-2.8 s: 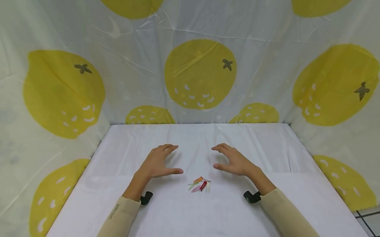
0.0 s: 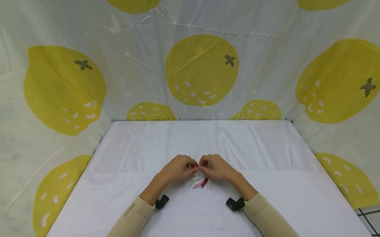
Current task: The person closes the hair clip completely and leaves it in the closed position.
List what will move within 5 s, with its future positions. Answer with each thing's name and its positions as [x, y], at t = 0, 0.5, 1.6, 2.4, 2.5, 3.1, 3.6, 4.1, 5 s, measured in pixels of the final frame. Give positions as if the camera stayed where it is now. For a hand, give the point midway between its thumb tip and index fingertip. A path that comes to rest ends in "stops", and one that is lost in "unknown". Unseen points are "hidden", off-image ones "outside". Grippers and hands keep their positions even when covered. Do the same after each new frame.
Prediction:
orange hair clip: [198, 169] [197, 156] [198, 143] [198, 143] [198, 143] [198, 143] [198, 145] [199, 143] [199, 135]
left hand: [195, 170] [192, 158] [192, 146] [192, 146] [192, 145] [192, 145] [192, 146] [192, 145] [191, 136]
right hand: [196, 169] [195, 158] [197, 145] [197, 145] [197, 145] [198, 145] [198, 146] [198, 144] [198, 136]

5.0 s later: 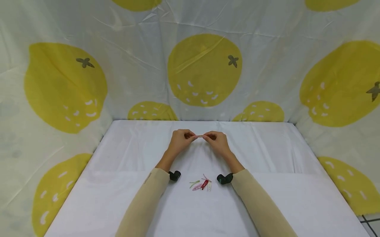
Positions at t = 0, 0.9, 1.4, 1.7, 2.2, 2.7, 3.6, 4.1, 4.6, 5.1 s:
left hand: [192, 137] [191, 137] [191, 137] [190, 137] [189, 138] [186, 141] [183, 151] [185, 161] [190, 169] [192, 172]
right hand: [199, 136] [198, 137] [198, 137] [199, 136] [200, 138] [202, 142] [206, 151] [207, 163] [205, 173] [203, 180]

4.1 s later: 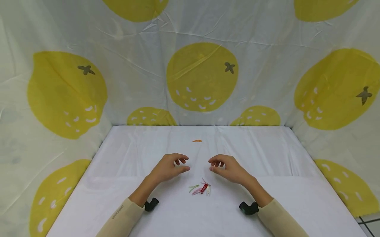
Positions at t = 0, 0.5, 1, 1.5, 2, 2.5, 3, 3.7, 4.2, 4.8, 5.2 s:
pink hair clip: [206, 183] [206, 183] [206, 183] [205, 183] [204, 183] [203, 179] [202, 172] [200, 159] [201, 153] stops
left hand: [185, 164] [189, 172] [191, 175] [193, 179] [193, 180] [194, 180] [195, 174] [196, 161] [196, 156] stops
right hand: [206, 166] [204, 177] [202, 183] [202, 188] [203, 187] [203, 184] [202, 175] [199, 161] [198, 156] stops

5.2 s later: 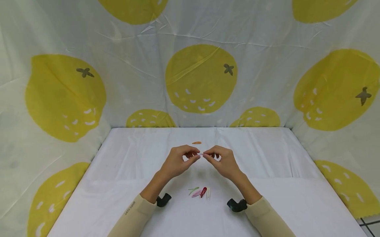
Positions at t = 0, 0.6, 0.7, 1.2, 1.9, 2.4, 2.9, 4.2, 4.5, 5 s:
pink hair clip: [201, 155] [201, 154] [201, 153] [200, 153] [201, 154] [200, 155] [200, 153] [198, 144] stops
left hand: [196, 156] [195, 156] [195, 156] [194, 156] [194, 157] [194, 157] [193, 155] [190, 145] stops
right hand: [200, 156] [200, 156] [200, 156] [199, 156] [199, 156] [200, 157] [199, 155] [197, 144] stops

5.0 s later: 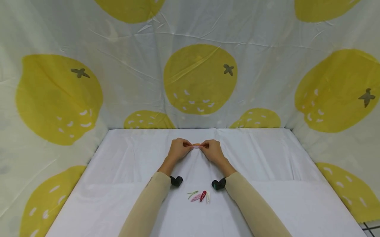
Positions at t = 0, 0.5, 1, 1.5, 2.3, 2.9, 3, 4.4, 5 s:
left hand: [189, 147] [188, 147] [188, 148] [187, 150] [183, 156] [182, 168] [183, 173] [191, 194] [192, 192]
right hand: [196, 147] [196, 147] [197, 149] [197, 150] [205, 152] [208, 168] [207, 172] [205, 199] [203, 192]

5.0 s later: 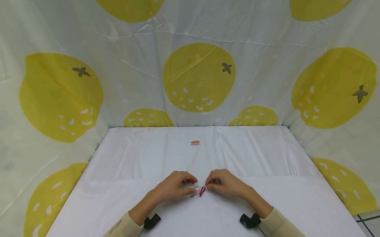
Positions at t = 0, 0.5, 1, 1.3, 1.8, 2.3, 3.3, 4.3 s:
cream hair clip: [202, 188] [201, 175] [200, 161] [199, 155] [199, 149] stops
left hand: [192, 188] [195, 179] [194, 163] [194, 158] [193, 152] stops
right hand: [203, 188] [201, 177] [199, 162] [198, 157] [197, 152] stops

